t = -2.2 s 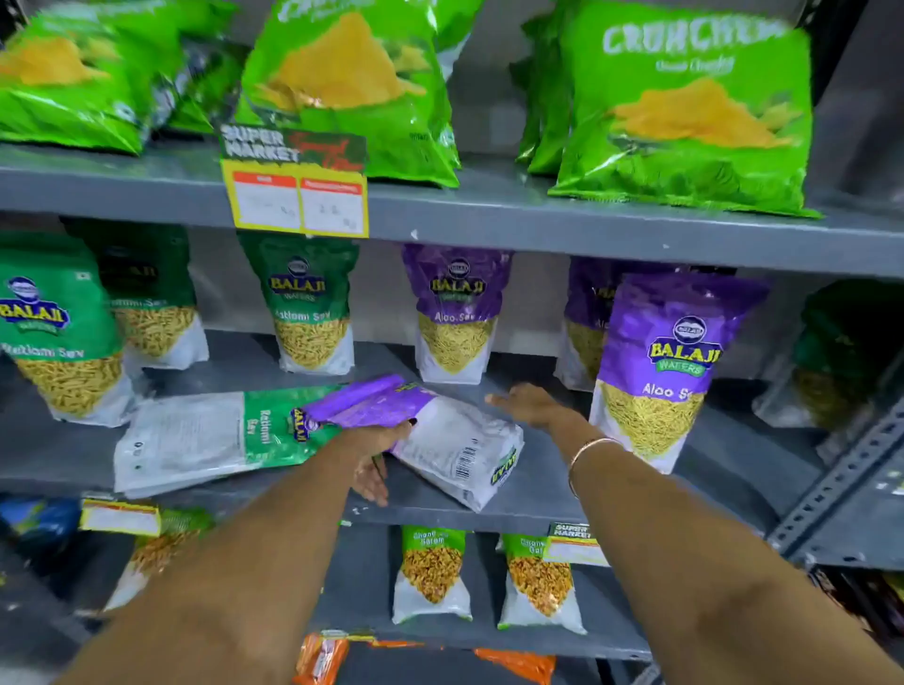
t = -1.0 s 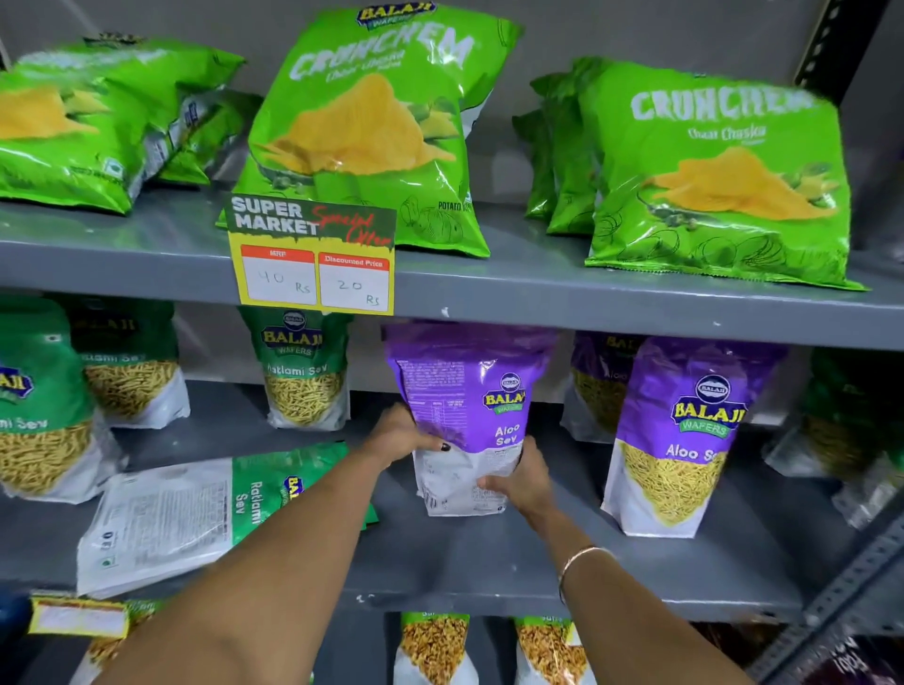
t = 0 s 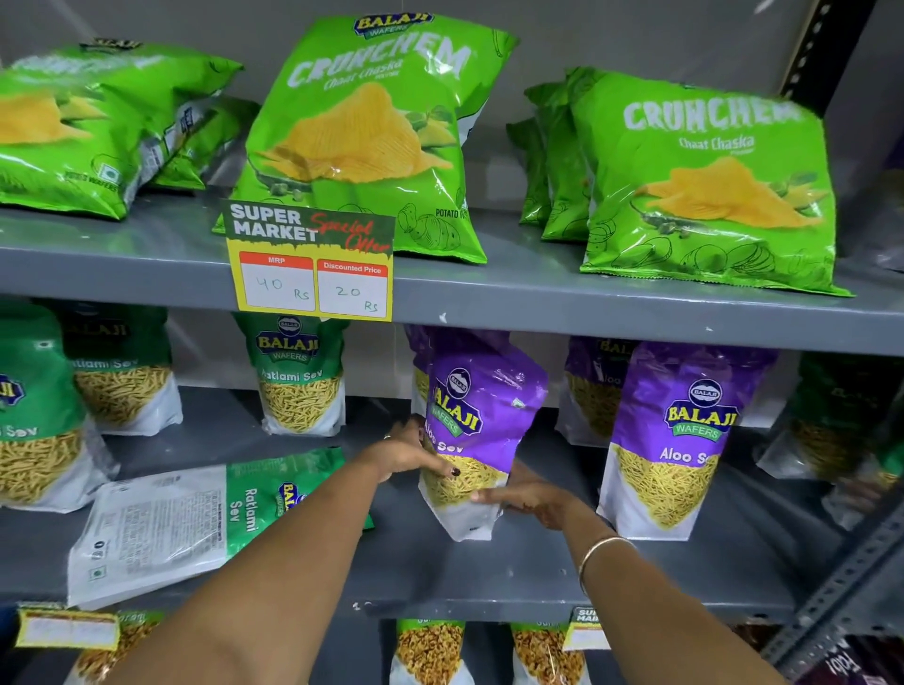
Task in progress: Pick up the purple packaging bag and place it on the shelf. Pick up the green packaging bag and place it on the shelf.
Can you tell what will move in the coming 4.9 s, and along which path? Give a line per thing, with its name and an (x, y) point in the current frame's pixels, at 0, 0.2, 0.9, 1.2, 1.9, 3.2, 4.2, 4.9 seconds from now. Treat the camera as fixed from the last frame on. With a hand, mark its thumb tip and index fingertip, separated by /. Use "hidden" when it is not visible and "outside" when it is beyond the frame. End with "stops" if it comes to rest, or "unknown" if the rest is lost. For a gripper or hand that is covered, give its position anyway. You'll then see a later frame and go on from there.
green Ratlami Sev bag: (215, 520) (215, 520) (215, 520) (219, 526) (172, 530) (224, 431) (255, 421) (258, 420)
left hand: (456, 478)/(429, 429) (442, 478)/(417, 433) (388, 463)/(363, 462) (232, 466)/(221, 450) (172, 512)/(176, 506) (217, 487)/(228, 424) (238, 482)/(234, 443) outside
right hand: (467, 505)/(465, 468) (485, 492)/(486, 454) (503, 522)/(518, 523) (362, 528)/(382, 560) (267, 494)/(258, 499) (254, 496)/(273, 449) (276, 492)/(296, 446) (41, 487)/(118, 448)

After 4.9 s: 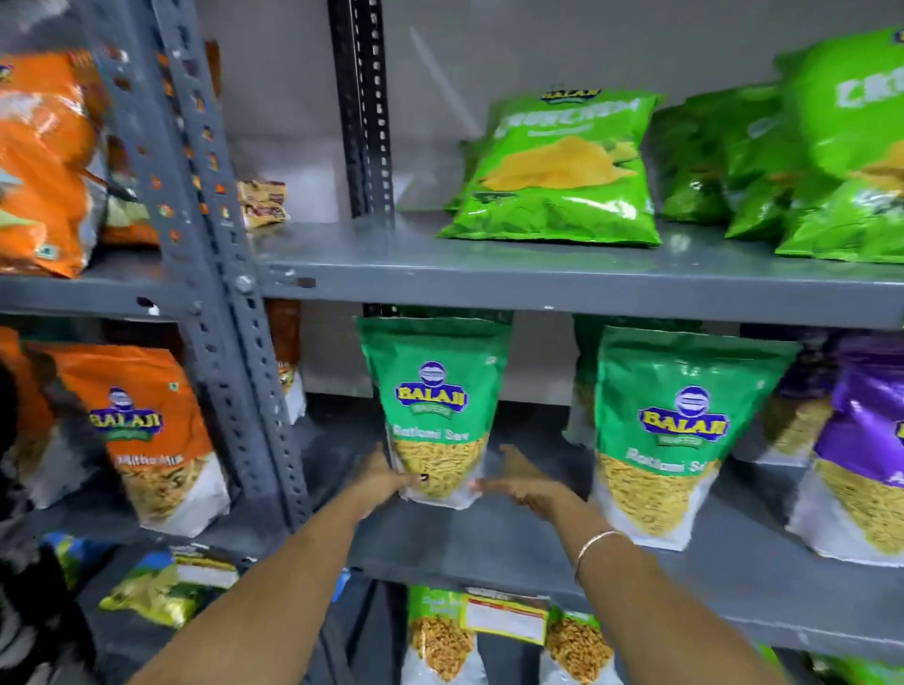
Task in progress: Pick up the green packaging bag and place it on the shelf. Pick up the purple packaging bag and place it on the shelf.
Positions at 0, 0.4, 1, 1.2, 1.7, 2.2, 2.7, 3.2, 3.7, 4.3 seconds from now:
purple Aloo Sev bag: (864, 449) (864, 449) (864, 449) (864, 449) (864, 449) (864, 449) (864, 449) (864, 449) (875, 445) outside
green Ratlami Sev bag: (671, 435) (671, 435) (671, 435) (671, 435) (671, 435) (666, 451) (672, 472) (662, 476) stops
green Ratlami Sev bag: (434, 410) (436, 417) (435, 448) (436, 448) (406, 453) stops
left hand: (422, 481)/(405, 461) (421, 488)/(397, 465) (415, 525)/(390, 490) (403, 563)/(378, 548) (606, 517)/(572, 490) (638, 530)/(606, 495) (646, 555)/(611, 519) (641, 602)/(617, 603) (856, 551)/(775, 504) outside/(879, 566)
right hand: (468, 486)/(492, 453) (448, 490)/(473, 464) (445, 522)/(471, 488) (465, 528)/(500, 498) (668, 507)/(727, 485) (698, 540)/(685, 487) (704, 563)/(703, 509) (747, 566)/(765, 563) (897, 563)/(891, 520) outside

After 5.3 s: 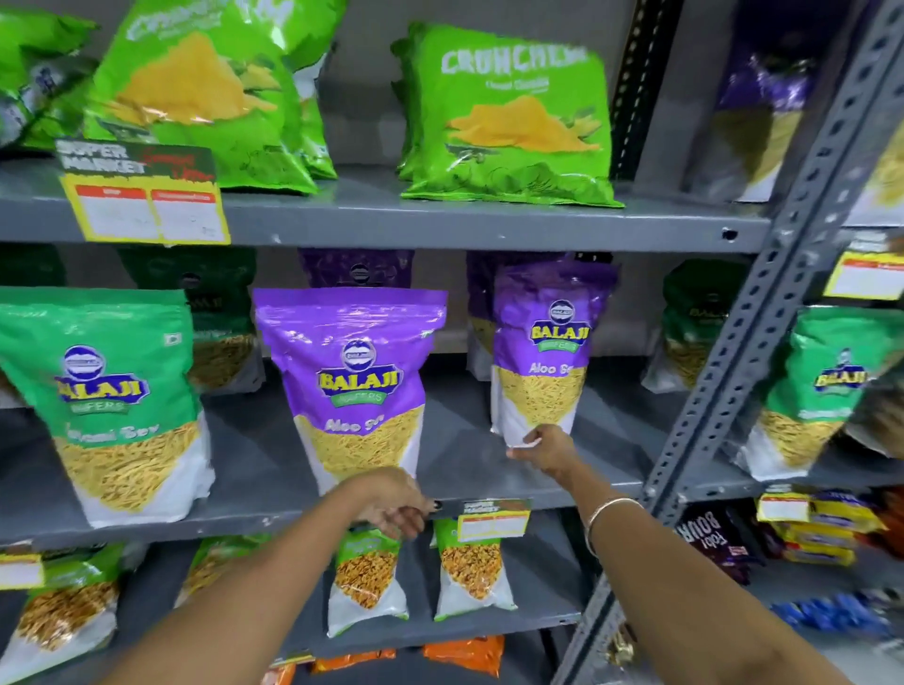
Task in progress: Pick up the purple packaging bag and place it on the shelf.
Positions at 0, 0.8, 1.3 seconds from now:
purple Aloo Sev bag: (547, 353) (540, 373) (549, 383)
left hand: (430, 502)/(422, 510) (532, 457)/(509, 444) (539, 471)/(515, 458)
right hand: (506, 452)/(521, 450) (565, 456)/(564, 426) (573, 471)/(574, 440)

